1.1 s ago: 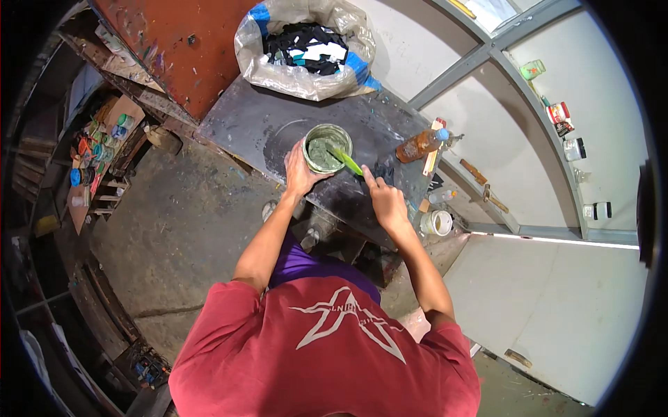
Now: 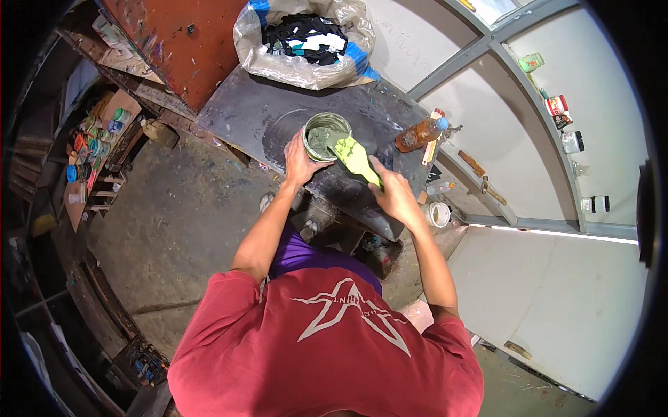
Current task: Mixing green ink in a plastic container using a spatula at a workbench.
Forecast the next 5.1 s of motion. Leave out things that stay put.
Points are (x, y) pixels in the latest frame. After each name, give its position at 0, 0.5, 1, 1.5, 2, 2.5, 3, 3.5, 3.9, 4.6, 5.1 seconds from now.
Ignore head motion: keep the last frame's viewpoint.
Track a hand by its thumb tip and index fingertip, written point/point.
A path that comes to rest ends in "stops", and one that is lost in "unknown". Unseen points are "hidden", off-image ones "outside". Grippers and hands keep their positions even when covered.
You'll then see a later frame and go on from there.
green plastic spatula: (362, 167) (364, 173) (350, 153) (347, 146) (369, 140) (356, 152) (360, 156) (356, 150) (356, 151) (357, 150) (362, 153)
right hand: (376, 184)/(371, 159) (380, 195)/(373, 188) (382, 170)/(372, 158) (358, 138)/(358, 138) (391, 157)/(381, 138) (381, 178)/(369, 153) (383, 178)/(373, 154) (380, 177)/(371, 154) (382, 173)/(369, 152) (387, 173)/(370, 151) (394, 175)/(379, 154)

